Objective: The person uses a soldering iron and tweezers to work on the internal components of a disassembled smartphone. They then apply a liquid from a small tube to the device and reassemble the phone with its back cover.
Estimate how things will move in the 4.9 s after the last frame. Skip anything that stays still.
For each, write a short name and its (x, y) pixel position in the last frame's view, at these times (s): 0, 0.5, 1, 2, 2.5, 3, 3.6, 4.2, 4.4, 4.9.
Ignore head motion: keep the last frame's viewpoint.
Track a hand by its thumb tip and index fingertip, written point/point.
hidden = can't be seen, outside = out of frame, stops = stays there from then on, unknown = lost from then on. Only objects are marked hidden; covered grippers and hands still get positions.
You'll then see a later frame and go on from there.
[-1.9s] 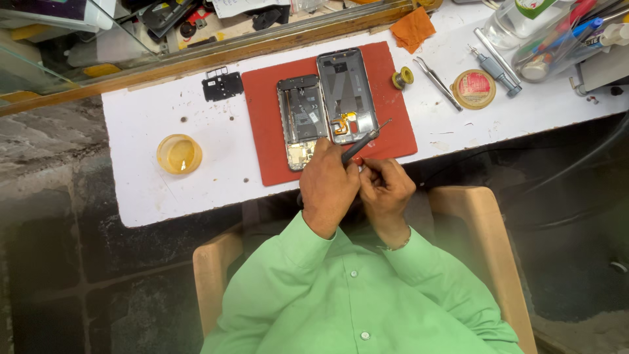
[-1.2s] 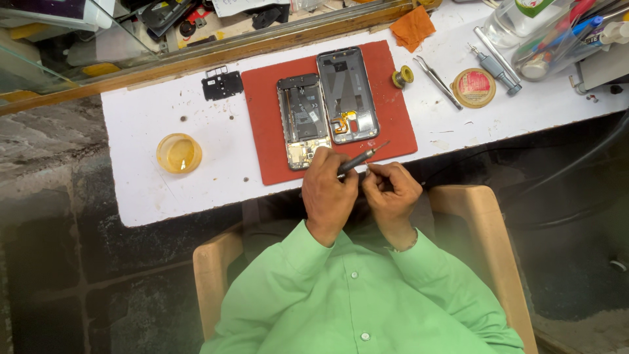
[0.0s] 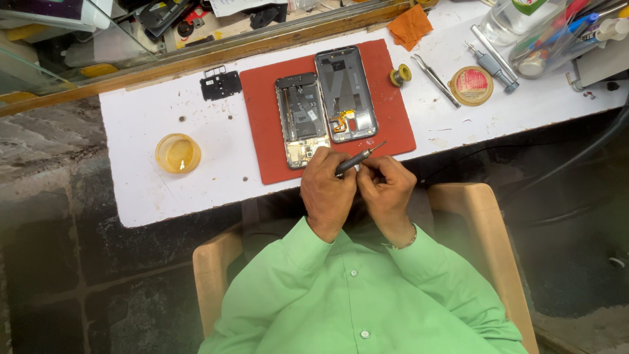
dark gray soldering iron: (349, 163) (349, 164) (352, 154) (353, 151) (353, 152) (354, 152) (354, 152) (354, 153) (354, 153) (348, 154)
right hand: (364, 166)/(365, 162) (368, 165)/(371, 160) (372, 167)/(375, 162) (368, 166)/(370, 160) (363, 166)/(364, 161) (365, 163)/(367, 159) (364, 164)/(365, 160) (365, 166)/(366, 162) (366, 164)/(368, 160) (411, 144)/(412, 142)

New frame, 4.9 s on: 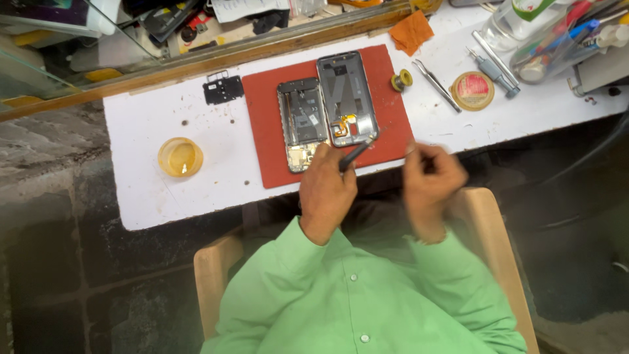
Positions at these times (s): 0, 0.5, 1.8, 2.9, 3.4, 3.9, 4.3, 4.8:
dark gray soldering iron: (349, 158) (337, 152) (161, 196) (338, 165) (333, 156) (328, 152) stops
curved metal tweezers: (437, 86) (437, 86) (437, 86) (439, 120) (400, 170) (386, 174) (383, 171) (382, 169)
left hand: (351, 164)/(343, 164) (350, 154)/(340, 153) (208, 179)/(151, 175) (355, 171)/(349, 153) (349, 159)/(345, 155) (347, 156)/(346, 158) (348, 156)/(345, 165) (349, 158)/(346, 164)
right hand: (412, 148)/(413, 146) (436, 104)/(443, 102) (445, 131)/(439, 115) (440, 124)/(445, 120) (403, 180)/(406, 170) (385, 178)/(388, 168) (383, 176)/(386, 166) (381, 174)/(384, 165)

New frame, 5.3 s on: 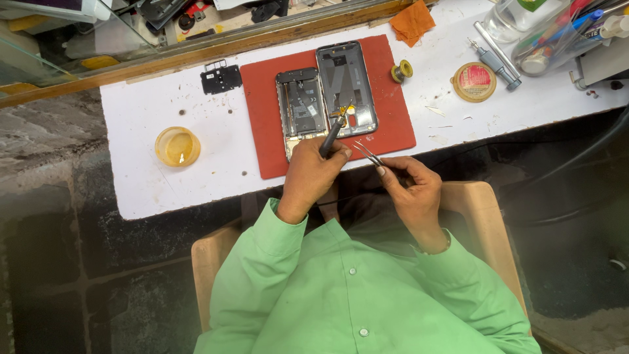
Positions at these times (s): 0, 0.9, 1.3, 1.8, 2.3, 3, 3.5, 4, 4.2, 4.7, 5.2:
dark gray soldering iron: (328, 143) (330, 137) (334, 136) (340, 131) (321, 143) stops
curved metal tweezers: (378, 163) hidden hidden (201, 132) (388, 151) (380, 158) stops
left hand: (348, 151)/(344, 157) (358, 148)/(352, 145) (360, 149)/(358, 148) (360, 143)/(356, 144) (348, 147)/(346, 149) stops
right hand: (382, 170)/(382, 161) (190, 146)/(189, 147) (201, 139)/(199, 140) (207, 132)/(208, 125) (398, 155)/(393, 151) (389, 162)/(386, 157) (385, 162)/(385, 156) (387, 160)/(387, 154) stops

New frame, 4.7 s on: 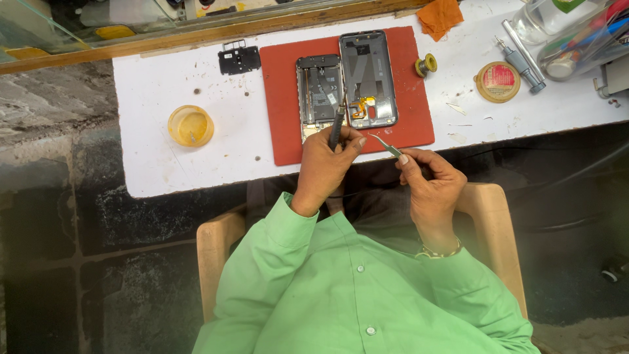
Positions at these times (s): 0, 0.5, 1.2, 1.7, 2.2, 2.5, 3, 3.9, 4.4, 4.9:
dark gray soldering iron: (335, 133) (335, 132) (337, 127) (345, 123) (341, 129) (339, 133) (331, 131) stops
curved metal tweezers: (396, 152) (398, 153) (188, 126) (184, 129) (204, 114) (323, 125) (399, 145) (394, 147) stops
left hand: (362, 140)/(361, 142) (363, 139)/(361, 141) (367, 139)/(365, 138) (362, 141)/(370, 138) (360, 131)/(360, 128) (362, 138)/(364, 139) stops
right hand: (402, 156)/(403, 150) (402, 156)/(404, 147) (205, 119)/(212, 121) (205, 117)/(208, 120) (231, 104)/(233, 107) (358, 122)/(350, 116) (405, 153)/(409, 144) (400, 154)/(404, 146) stops

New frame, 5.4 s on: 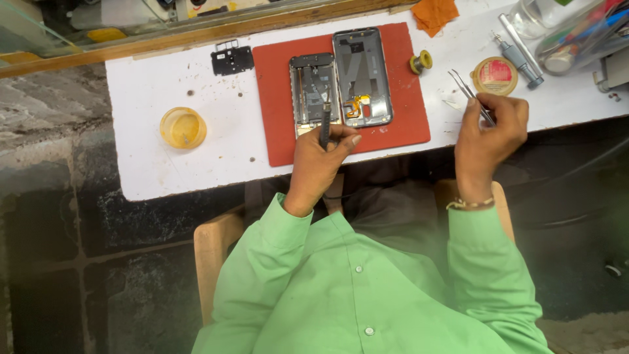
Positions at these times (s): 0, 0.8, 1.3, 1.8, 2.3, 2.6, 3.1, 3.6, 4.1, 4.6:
dark gray soldering iron: (324, 131) (411, 170) (480, 174) (432, 67) (494, 107) (481, 129) (474, 129) (425, 58) (489, 90) (465, 117)
curved metal tweezers: (472, 97) (469, 74) stops
yellow solder wire spool: (421, 62) (421, 62) (421, 62) (419, 63) (439, 115) (434, 140) (428, 125) (406, 57) (401, 57) (401, 57)
left hand: (356, 139)/(355, 137) (450, 159)/(460, 153) (473, 169)/(454, 132) (404, 183)/(406, 172) (427, 159)/(412, 113) (419, 155)/(419, 138) (413, 160)/(405, 156) (390, 166)/(382, 166) (346, 156)/(339, 152) (351, 152)/(348, 146)
right hand: (474, 106)/(479, 97) (379, 211)/(389, 186) (478, 179)/(479, 153) (426, 72)/(423, 54) (440, 121)/(479, 99) (428, 146)/(465, 117) (419, 123)/(456, 105) (386, 58)/(413, 40) (486, 84)/(468, 61) (439, 107)/(441, 98)

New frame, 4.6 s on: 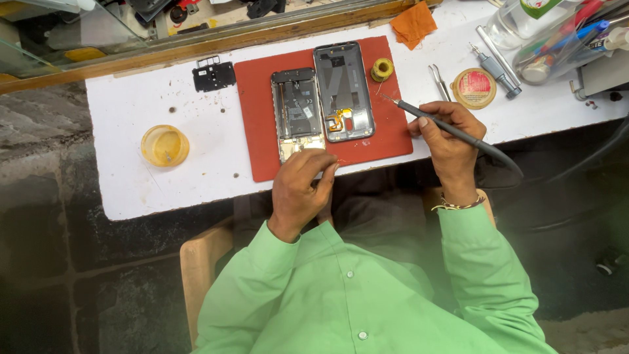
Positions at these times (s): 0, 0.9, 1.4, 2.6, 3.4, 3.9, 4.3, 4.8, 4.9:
dark gray soldering iron: (447, 127) (443, 121) (442, 118) (450, 104) (437, 165) (474, 184) (459, 159) (446, 129) (443, 126)
right hand: (422, 117)/(423, 108) (419, 112)/(419, 104) (419, 109)/(417, 102) (429, 93)/(425, 95) (416, 141)/(422, 131) (454, 175)/(450, 167) (467, 149)/(450, 153) (422, 116)/(426, 108) (420, 113)/(424, 106)

